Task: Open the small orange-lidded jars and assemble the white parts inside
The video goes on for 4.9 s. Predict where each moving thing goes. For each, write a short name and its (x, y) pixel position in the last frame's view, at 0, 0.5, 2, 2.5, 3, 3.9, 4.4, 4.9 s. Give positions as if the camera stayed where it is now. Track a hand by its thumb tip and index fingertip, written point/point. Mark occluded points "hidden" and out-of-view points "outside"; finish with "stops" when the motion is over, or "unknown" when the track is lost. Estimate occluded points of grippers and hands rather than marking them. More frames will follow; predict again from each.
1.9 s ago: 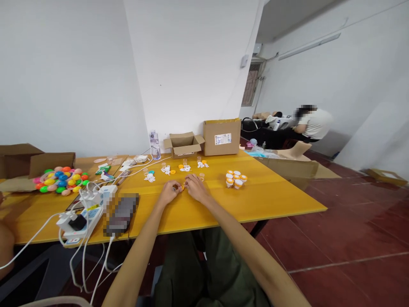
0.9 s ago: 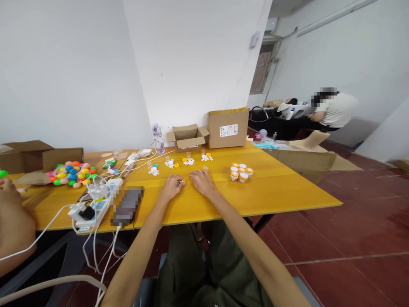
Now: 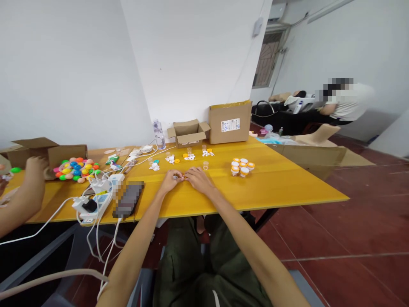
left hand: (183, 179)/(182, 180) (183, 173)/(182, 175) (182, 175)/(184, 177) (183, 175)/(183, 177) (183, 176)/(183, 178) (181, 170)/(181, 172) (190, 173)/(192, 176) (186, 179)/(184, 176)
right hand: (185, 179)/(181, 179) (183, 178)/(181, 177) (190, 173)/(188, 172) (184, 178)/(183, 177) (183, 178)/(183, 176) (194, 169)/(191, 170) (200, 167)/(197, 167) (198, 169)/(194, 169)

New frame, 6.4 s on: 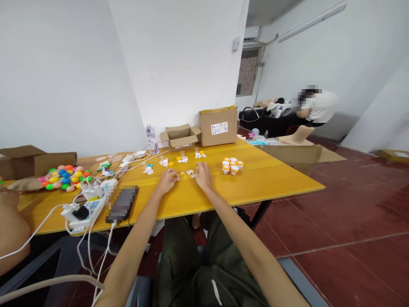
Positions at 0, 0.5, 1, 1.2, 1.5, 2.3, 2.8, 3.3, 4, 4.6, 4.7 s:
small white plastic parts: (191, 174) (189, 172) (202, 162) (208, 158) (215, 153) stops
left hand: (177, 179)/(179, 180) (178, 177)/(181, 176) (175, 175)/(175, 169) (174, 170)/(172, 166) (169, 165)/(169, 165) (176, 168)/(177, 169) (177, 168)/(178, 171) (177, 170)/(178, 176) (179, 173)/(182, 176) (182, 177)/(184, 180) (182, 177)/(185, 180)
right hand: (198, 171)/(192, 166) (190, 171)/(187, 170) (180, 178)/(178, 177) (174, 181)/(173, 177) (169, 180)/(170, 180) (179, 174)/(180, 175) (185, 171)/(186, 173) (195, 167)/(196, 169) (209, 157)/(210, 160) (209, 152)/(209, 154) (209, 152)/(209, 154)

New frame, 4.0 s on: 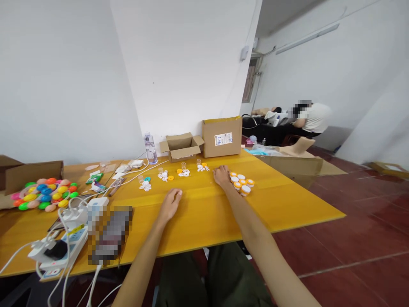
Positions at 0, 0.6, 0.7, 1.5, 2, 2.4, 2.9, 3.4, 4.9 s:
left hand: (181, 191)/(183, 194) (184, 195)/(187, 199) (185, 196)/(187, 199) (184, 194)/(186, 198) (184, 196)/(186, 199) (185, 195)/(186, 199) (185, 196)/(187, 199) (185, 197)/(187, 199) (185, 200)/(186, 200)
right hand: (212, 171)/(213, 174) (212, 164)/(212, 166) (212, 164)/(211, 166) (206, 184)/(203, 181) (207, 180)/(212, 173) (209, 184)/(211, 176) (208, 180)/(212, 175) (208, 177)/(209, 172) (218, 183)/(218, 172)

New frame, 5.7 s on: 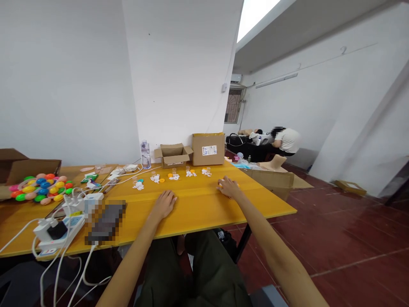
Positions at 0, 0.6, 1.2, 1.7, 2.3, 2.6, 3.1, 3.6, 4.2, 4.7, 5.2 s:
left hand: (175, 198)/(175, 200) (175, 198)/(175, 199) (174, 197)/(174, 193) (172, 192)/(172, 192) (174, 191)/(171, 195) (172, 190)/(170, 196) (171, 191)/(171, 197) (172, 192)/(170, 195) (173, 194)/(171, 195) stops
right hand: (217, 187)/(216, 185) (212, 184)/(212, 186) (176, 193)/(171, 190) (168, 198)/(173, 194) (169, 200)/(173, 194) (168, 200)/(173, 195) (167, 201)/(172, 196) (167, 201)/(173, 196) (168, 199)/(174, 194) stops

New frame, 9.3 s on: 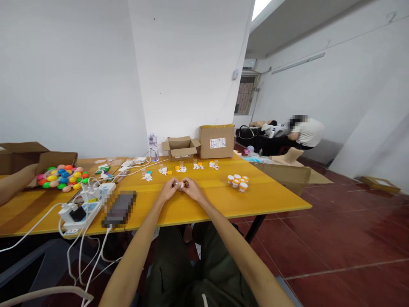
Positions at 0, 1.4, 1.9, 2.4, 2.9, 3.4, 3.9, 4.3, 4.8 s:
small clear plastic jar: (178, 184) (178, 184) (169, 180) (169, 182) (178, 184) stops
left hand: (181, 183)/(179, 186) (180, 181)/(179, 184) (172, 180)/(171, 181) (170, 185)/(169, 182) (178, 184)/(179, 183) (178, 185)/(181, 187) stops

